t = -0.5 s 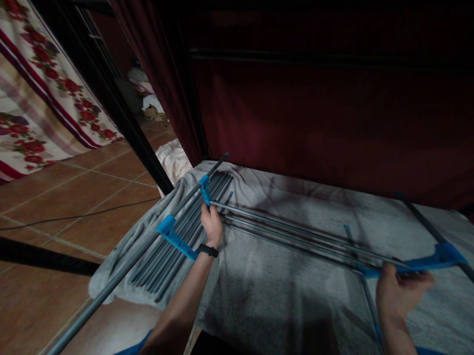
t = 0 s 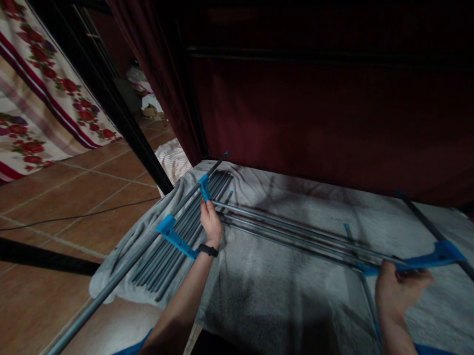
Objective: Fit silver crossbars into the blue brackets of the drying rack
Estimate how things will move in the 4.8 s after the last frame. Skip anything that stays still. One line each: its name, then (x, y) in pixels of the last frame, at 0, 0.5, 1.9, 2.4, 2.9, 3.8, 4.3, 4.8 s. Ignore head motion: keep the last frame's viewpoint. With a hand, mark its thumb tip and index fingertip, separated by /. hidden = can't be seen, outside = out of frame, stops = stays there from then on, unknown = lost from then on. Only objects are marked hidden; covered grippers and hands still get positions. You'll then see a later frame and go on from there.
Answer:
left hand: (209, 201)/(210, 198) (209, 200)/(213, 204) (219, 220)/(213, 210) (234, 249)/(239, 243) (230, 219)/(239, 215) unknown
right hand: (385, 260)/(412, 270) (383, 263)/(412, 271) (361, 281)/(379, 273) (325, 294)/(323, 278) (326, 293)/(320, 278) stops

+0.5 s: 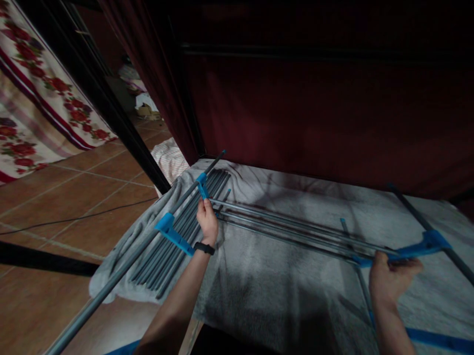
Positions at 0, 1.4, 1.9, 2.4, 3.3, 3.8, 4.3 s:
left hand: (206, 198)/(211, 202) (217, 218)/(211, 208) (232, 246)/(238, 240) (228, 216)/(236, 212) unknown
right hand: (376, 254)/(403, 261) (356, 272)/(373, 264) (322, 286)/(319, 271) (322, 285)/(317, 271) stops

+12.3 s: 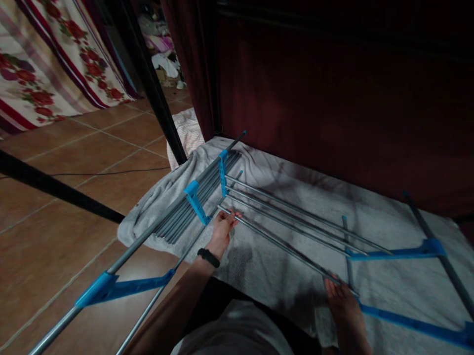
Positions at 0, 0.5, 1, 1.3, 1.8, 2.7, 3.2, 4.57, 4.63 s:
silver crossbar: (278, 244) (278, 242) (268, 238) (265, 233) (268, 234) (246, 185) (351, 168) (275, 243) (274, 243)
left hand: (238, 212)/(231, 213) (247, 216)/(241, 215) (258, 231)/(253, 229) (262, 228)/(255, 227) (281, 237)/(274, 235) (301, 248)/(297, 238) (286, 237)/(288, 232) (252, 239)/(258, 240) (250, 238)/(255, 238)
right hand: (327, 295)/(321, 284) (326, 291)/(321, 284) (330, 275)/(327, 273) (333, 274)/(332, 275) (333, 283)/(333, 282) (295, 268)/(295, 269) (305, 270)/(306, 268) (342, 268)/(344, 268) (341, 268)/(343, 269)

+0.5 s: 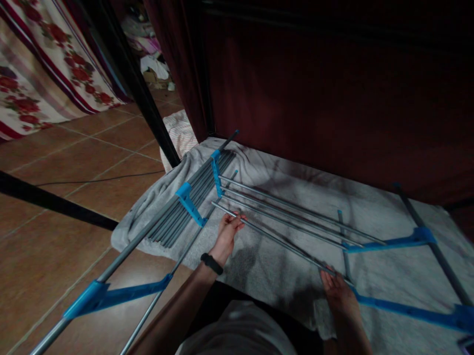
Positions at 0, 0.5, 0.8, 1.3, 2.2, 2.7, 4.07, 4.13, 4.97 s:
silver crossbar: (276, 240) (265, 236) (262, 232) (265, 232) (240, 185) (341, 162) (272, 241) (271, 241) (275, 245)
left hand: (242, 216)/(237, 215) (254, 230)/(249, 229) (258, 227)/(251, 227) (276, 234)/(270, 233) (296, 244)/(293, 235) (281, 234)/(283, 229) (249, 238)/(255, 239) (248, 237)/(253, 237) (238, 236)/(244, 230)
right hand: (324, 284)/(319, 278) (328, 268)/(325, 267) (331, 268)/(330, 269) (331, 276)/(331, 275) (294, 264)/(293, 265) (303, 266)/(304, 263) (338, 261)/(340, 261) (337, 261)/(339, 262) (326, 266)/(327, 264)

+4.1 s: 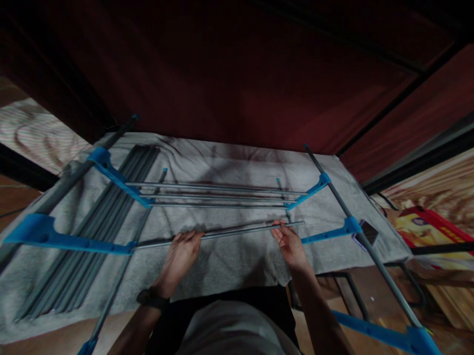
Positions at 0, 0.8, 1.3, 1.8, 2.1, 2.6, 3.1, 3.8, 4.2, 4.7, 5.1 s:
silver crossbar: (224, 233) (231, 234) (231, 234) (230, 235) (229, 236) (230, 234) (231, 233) (232, 233) (233, 233) (239, 226) (238, 226)
left hand: (198, 240)/(206, 237) (187, 244)/(195, 233) (189, 242)/(195, 232) (189, 243)/(196, 233) (190, 242)/(198, 235) (189, 242)/(197, 235) (189, 241)/(196, 235) (187, 241)/(193, 234) (179, 241)/(186, 236) (162, 233)/(163, 225) (160, 226)/(149, 223)

